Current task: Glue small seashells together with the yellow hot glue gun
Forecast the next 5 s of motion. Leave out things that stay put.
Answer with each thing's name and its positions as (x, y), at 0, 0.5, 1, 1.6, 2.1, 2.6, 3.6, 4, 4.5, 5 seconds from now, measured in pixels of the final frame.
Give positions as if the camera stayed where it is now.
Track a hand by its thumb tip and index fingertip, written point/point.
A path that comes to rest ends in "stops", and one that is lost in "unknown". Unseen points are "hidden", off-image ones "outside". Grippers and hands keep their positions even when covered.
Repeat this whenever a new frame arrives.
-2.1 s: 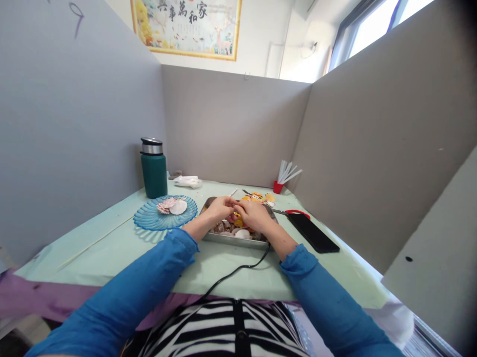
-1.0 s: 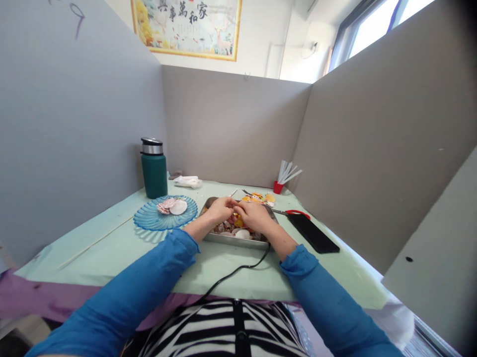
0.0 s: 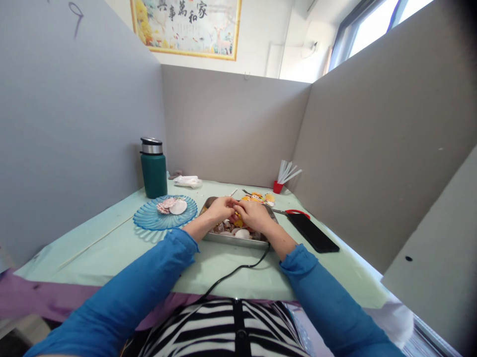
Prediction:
left hand: (235, 214)/(241, 207) (236, 213)/(241, 206) (238, 207)/(238, 204) (238, 205)/(238, 203) (241, 205)/(238, 202) (239, 205)/(238, 201) (235, 207)/(239, 202) (236, 207)/(239, 203) (238, 206)/(239, 200) (240, 204)/(239, 200)

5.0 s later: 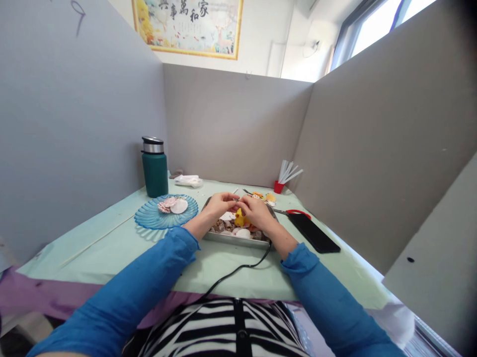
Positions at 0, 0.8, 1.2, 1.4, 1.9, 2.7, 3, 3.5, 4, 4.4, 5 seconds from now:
right hand: (239, 203)/(239, 209) (237, 202)/(240, 208) (237, 202)/(239, 206) (237, 203)/(239, 206) (237, 204)/(239, 206) (237, 203)/(239, 207) (238, 203)/(239, 207) (237, 202)/(239, 207) (291, 215)/(304, 211) (295, 228)/(313, 221) (281, 212)/(289, 208)

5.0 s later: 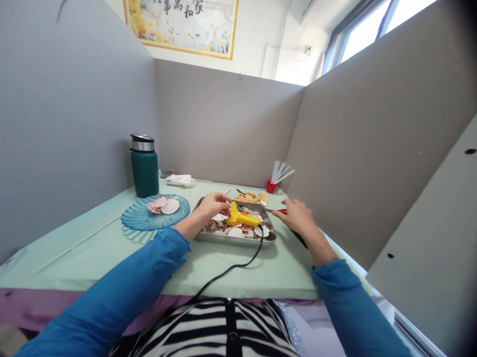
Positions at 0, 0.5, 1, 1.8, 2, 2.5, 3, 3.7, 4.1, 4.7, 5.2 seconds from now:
yellow hot glue gun: (239, 217) (239, 217) (239, 217) (235, 216) (236, 212) (245, 190) (242, 195) stops
small seashell craft piece: (228, 203) (229, 200) (228, 202) (223, 200) (223, 198) (222, 196) stops
left hand: (231, 207)/(231, 202) (230, 203)/(228, 198) (230, 204)/(229, 200) (228, 201)/(226, 198) (226, 200)/(225, 196) (225, 198)/(222, 194) (223, 196)/(219, 193) (222, 195)/(218, 191) (224, 195)/(219, 193) (221, 196)/(218, 192) (225, 197)/(220, 194)
right hand: (273, 213)/(281, 208) (230, 201)/(230, 201) (231, 203)/(230, 204) (240, 221)/(242, 213) (241, 218)/(239, 210) (240, 197)/(242, 201) (237, 205)/(237, 206) stops

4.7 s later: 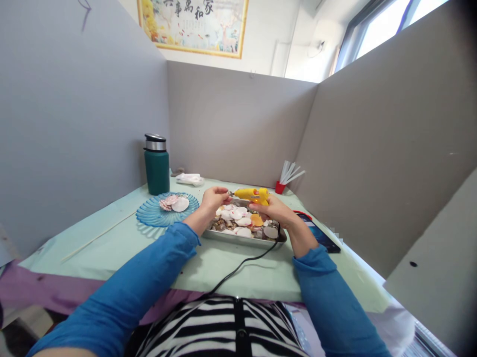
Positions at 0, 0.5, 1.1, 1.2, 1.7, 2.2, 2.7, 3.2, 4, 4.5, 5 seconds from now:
yellow hot glue gun: (256, 195) (255, 194) (255, 194) (256, 195) (256, 196) (256, 195) (257, 194) (257, 195) (252, 204) (247, 220) (247, 220)
small seashell craft piece: (228, 193) (229, 195) (229, 194) (229, 194) (229, 193) (230, 194) (230, 194) (230, 194) (229, 195) (239, 199) (243, 201)
left hand: (230, 195)/(227, 191) (234, 196)/(229, 193) (233, 194)/(228, 192) (233, 194)/(229, 192) (233, 195)/(231, 191) (233, 196)/(231, 192) (233, 195)/(230, 191) (233, 196)/(231, 192) (233, 195)/(229, 192) (242, 198)/(240, 196) (246, 201)/(244, 198)

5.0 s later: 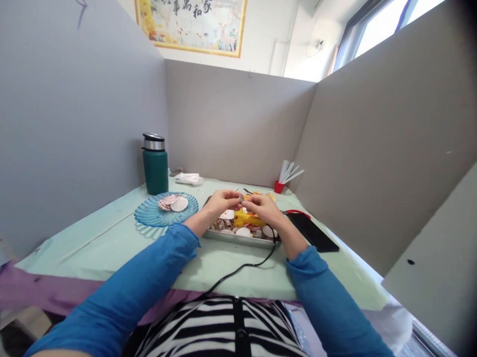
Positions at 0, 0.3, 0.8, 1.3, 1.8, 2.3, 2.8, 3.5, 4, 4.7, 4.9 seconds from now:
right hand: (242, 203)/(244, 209) (243, 206)/(247, 211) (243, 207)/(249, 213) (241, 204)/(246, 209) (243, 200)/(244, 200) (243, 201)/(243, 201) (241, 204)/(240, 198) stops

